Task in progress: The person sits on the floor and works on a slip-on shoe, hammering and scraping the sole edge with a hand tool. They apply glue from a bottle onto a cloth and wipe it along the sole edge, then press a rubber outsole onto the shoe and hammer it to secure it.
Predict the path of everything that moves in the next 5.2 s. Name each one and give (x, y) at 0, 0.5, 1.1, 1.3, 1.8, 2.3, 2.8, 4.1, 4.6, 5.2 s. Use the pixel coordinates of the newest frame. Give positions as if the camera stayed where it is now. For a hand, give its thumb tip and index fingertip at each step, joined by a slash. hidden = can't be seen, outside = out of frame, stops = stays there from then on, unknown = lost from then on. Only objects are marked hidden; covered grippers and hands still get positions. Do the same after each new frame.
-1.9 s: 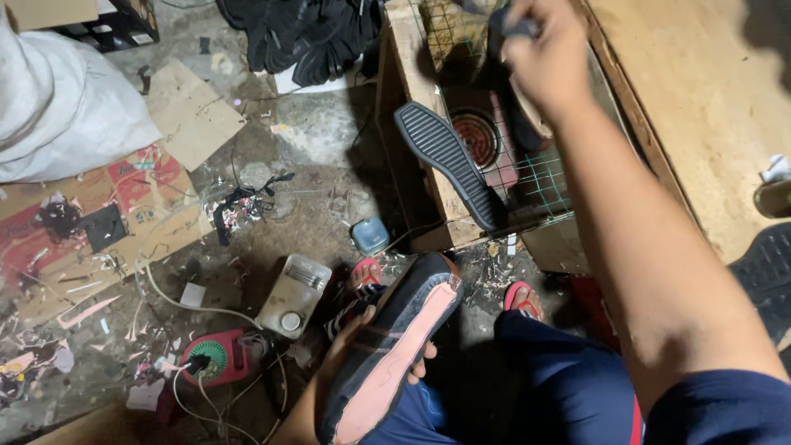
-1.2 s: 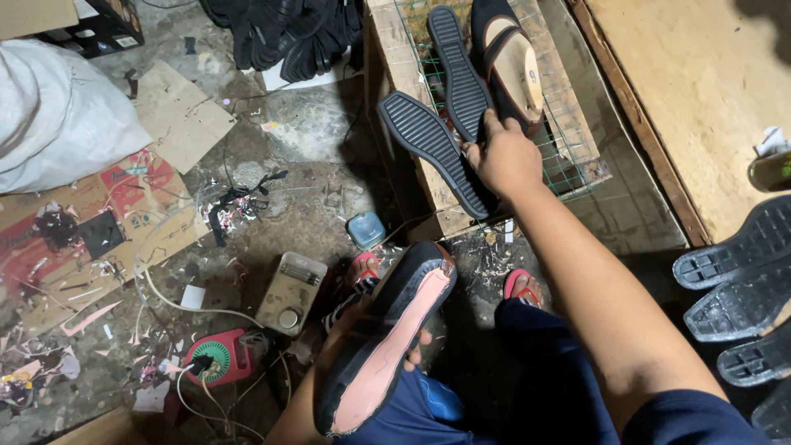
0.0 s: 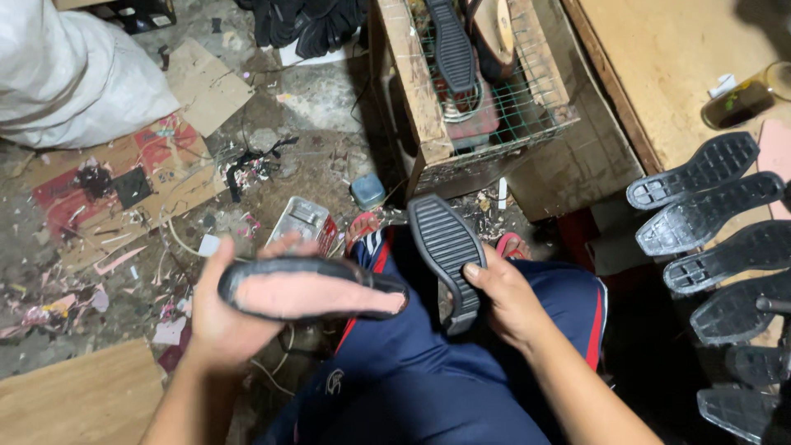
black slip-on shoe with brown strap and pink underside: (314, 289) (369, 256) (356, 247) (355, 244) (358, 244) (359, 248) (356, 245) (427, 279) (478, 314) (491, 315)
black ribbed rubber outsole: (450, 260) (456, 315) (396, 297) (395, 299) (397, 296) (395, 301) (386, 265) (430, 289) (475, 338) (488, 335)
left hand: (221, 231)/(307, 237) (367, 255)/(362, 195) (372, 294)/(375, 214) (377, 288)/(375, 215) (376, 275)/(378, 218) (375, 270)/(377, 221) (348, 212)/(343, 185) (347, 273)/(334, 248) (408, 330)/(422, 291) (445, 342)/(439, 291)
right hand: (467, 268)/(453, 251) (467, 306)/(456, 281) (421, 296)/(413, 281) (421, 295)/(412, 280) (422, 294)/(413, 281) (422, 297)/(413, 283) (423, 296)/(414, 266) (491, 341)/(508, 282) (544, 366)/(552, 352) (550, 344)/(554, 332)

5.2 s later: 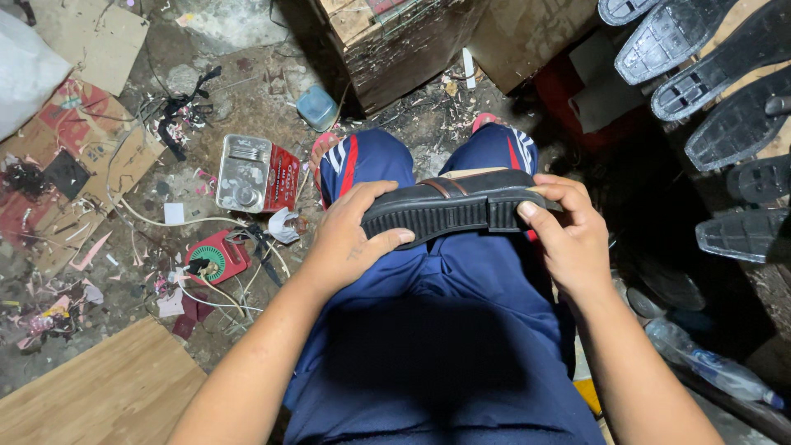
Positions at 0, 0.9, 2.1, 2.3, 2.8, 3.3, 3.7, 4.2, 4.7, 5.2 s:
black slip-on shoe with brown strap and pink underside: (455, 195) (445, 206) (381, 204) (383, 203) (388, 198) (392, 208) (395, 209) (381, 210) (388, 212) (392, 194)
black ribbed rubber outsole: (455, 218) (445, 231) (390, 248) (391, 250) (397, 234) (401, 238) (412, 236) (390, 232) (393, 235) (394, 218)
left hand: (409, 237)/(390, 185) (473, 155)/(468, 192) (368, 135)/(405, 145) (371, 141)/(408, 148) (417, 250)/(404, 154) (422, 253)/(402, 173) (424, 249)/(388, 174) (392, 244)/(390, 187) (385, 242)/(385, 200) (353, 212)/(351, 181)
right hand: (526, 210)/(530, 195) (524, 232)/(530, 215) (424, 220)/(427, 186) (425, 224)/(431, 192) (427, 232)/(438, 202) (425, 246)/(439, 214) (437, 243)/(449, 184) (401, 249)/(410, 206) (398, 251)/(411, 222) (419, 226)/(425, 179)

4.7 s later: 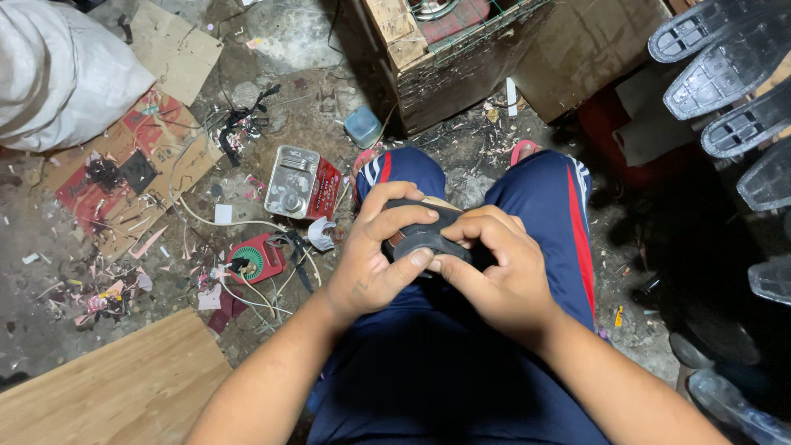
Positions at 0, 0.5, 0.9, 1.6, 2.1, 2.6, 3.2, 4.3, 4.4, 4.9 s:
black slip-on shoe with brown strap and pink underside: (430, 227) (434, 211) (452, 209) (453, 206) (456, 209) (457, 212) (456, 216) (455, 217) (459, 213) (476, 212)
black ribbed rubber outsole: (433, 250) (434, 234) (447, 232) (448, 230) (451, 235) (454, 238) (454, 238) (449, 240) (454, 237) (475, 239)
left hand: (425, 256)/(429, 216) (395, 226)/(396, 197) (397, 221)/(408, 198) (414, 220)/(423, 196) (444, 225)/(437, 213) (441, 235)/(433, 214) (419, 247)/(415, 203) (422, 238)/(414, 204) (425, 234)/(417, 202) (455, 242)/(462, 197)
right hand: (436, 266)/(451, 239) (457, 244)/(467, 200) (461, 241)/(472, 216) (461, 239)/(471, 209) (458, 228)/(474, 222) (456, 234)/(472, 218) (439, 241)/(446, 224) (441, 234)/(456, 212) (457, 234)/(470, 206) (512, 236)/(520, 209)

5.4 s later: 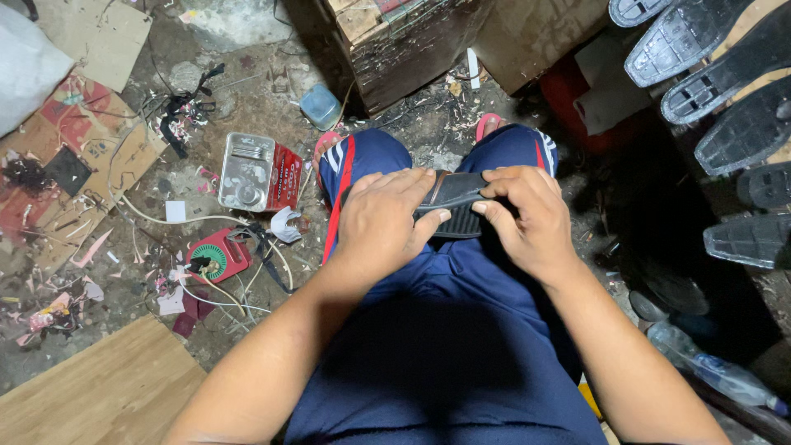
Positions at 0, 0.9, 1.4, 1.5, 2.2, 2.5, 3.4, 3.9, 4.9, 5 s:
black slip-on shoe with brown strap and pink underside: (447, 193) (448, 205) (456, 205) (457, 206) (458, 210) (459, 212) (421, 202) (429, 197) (423, 206) (425, 206)
black ribbed rubber outsole: (450, 220) (455, 228) (462, 232) (463, 233) (466, 236) (465, 230) (418, 225) stops
left hand: (445, 218)/(431, 173) (480, 237)/(478, 177) (487, 224)/(478, 182) (488, 222)/(477, 185) (486, 226)/(477, 190) (496, 234)/(480, 195) (368, 217)/(361, 186) (421, 221)/(428, 208) (435, 222)/(446, 199) (434, 223)/(449, 196)
right hand: (478, 206)/(490, 195) (487, 223)/(507, 193) (494, 216)/(510, 208) (494, 217)/(511, 207) (511, 224)/(526, 216) (512, 225)/(542, 204) (465, 251)/(462, 194) (447, 222)/(459, 214) (454, 227)/(481, 194) (462, 232)/(484, 198)

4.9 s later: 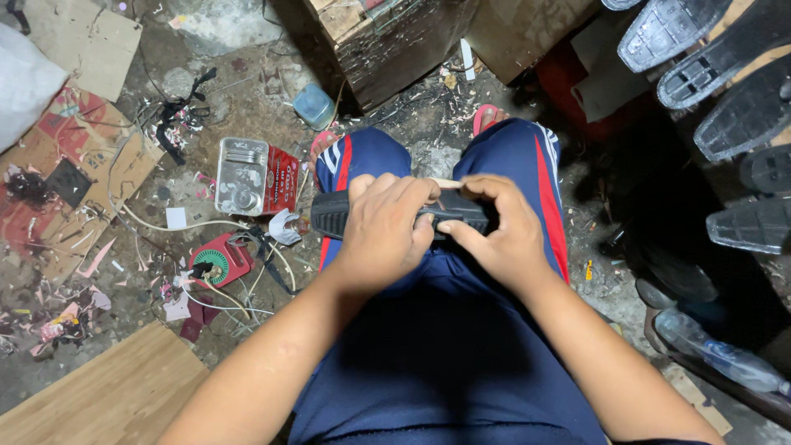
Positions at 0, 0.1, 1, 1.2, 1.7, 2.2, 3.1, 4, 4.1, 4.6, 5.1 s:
black slip-on shoe with brown strap and pink underside: (414, 205) (416, 205) (410, 208) (414, 207) (416, 208) (410, 208) (433, 216) (393, 204) (393, 205) (397, 196) (402, 200)
black ribbed rubber outsole: (414, 225) (416, 225) (407, 228) (408, 228) (410, 229) (404, 230) (434, 240) (392, 226) (392, 230) (400, 221) (405, 225)
left hand: (427, 221)/(435, 197) (426, 222)/(439, 195) (450, 223)/(444, 208) (449, 223)/(441, 208) (450, 225)/(442, 205) (449, 229)/(441, 209) (423, 244)/(418, 197) (371, 229)/(350, 209) (370, 233)/(351, 218) (382, 222)/(377, 191) (395, 212)/(382, 202)
right hand: (448, 225)/(473, 190) (455, 230)/(476, 195) (458, 231)/(477, 206) (470, 237)/(489, 207) (468, 242)/(495, 217) (469, 239)/(486, 205) (474, 269)/(491, 204) (419, 231)/(424, 213) (419, 236)/(423, 223) (421, 219)/(428, 194) (420, 211)/(428, 202)

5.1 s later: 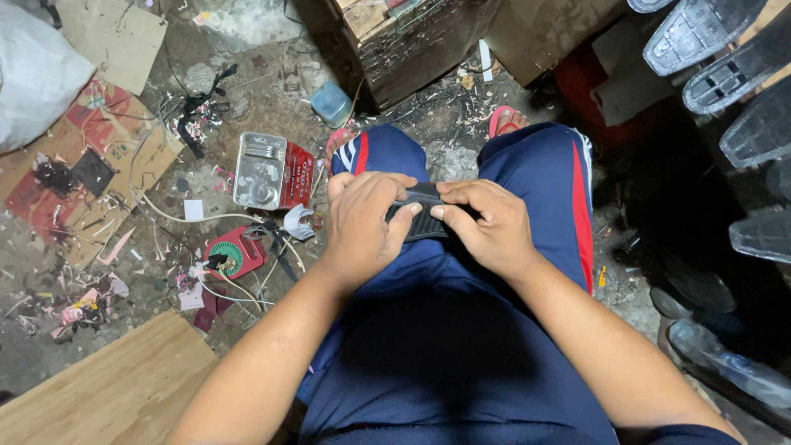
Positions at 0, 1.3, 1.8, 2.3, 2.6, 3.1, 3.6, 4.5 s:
black slip-on shoe with brown strap and pink underside: (420, 198) (403, 207) (397, 213) (444, 205) (475, 208) (476, 221) (426, 212) (414, 210)
black ribbed rubber outsole: (423, 222) (404, 233) (400, 237) (446, 234) (481, 229) (479, 236) (428, 239) (417, 233)
left hand: (413, 209)/(401, 199) (397, 231)/(384, 194) (396, 232)/(385, 204) (441, 247)/(429, 184) (499, 252)/(476, 173) (493, 251)/(483, 184) (420, 235)/(415, 182) (417, 227)/(410, 188)
right hand: (437, 209)/(445, 201) (417, 231)/(422, 197) (402, 236)/(410, 198) (477, 228)/(477, 186) (495, 233)/(498, 193) (491, 232)/(509, 214) (443, 237)/(448, 210) (434, 227)/(441, 208)

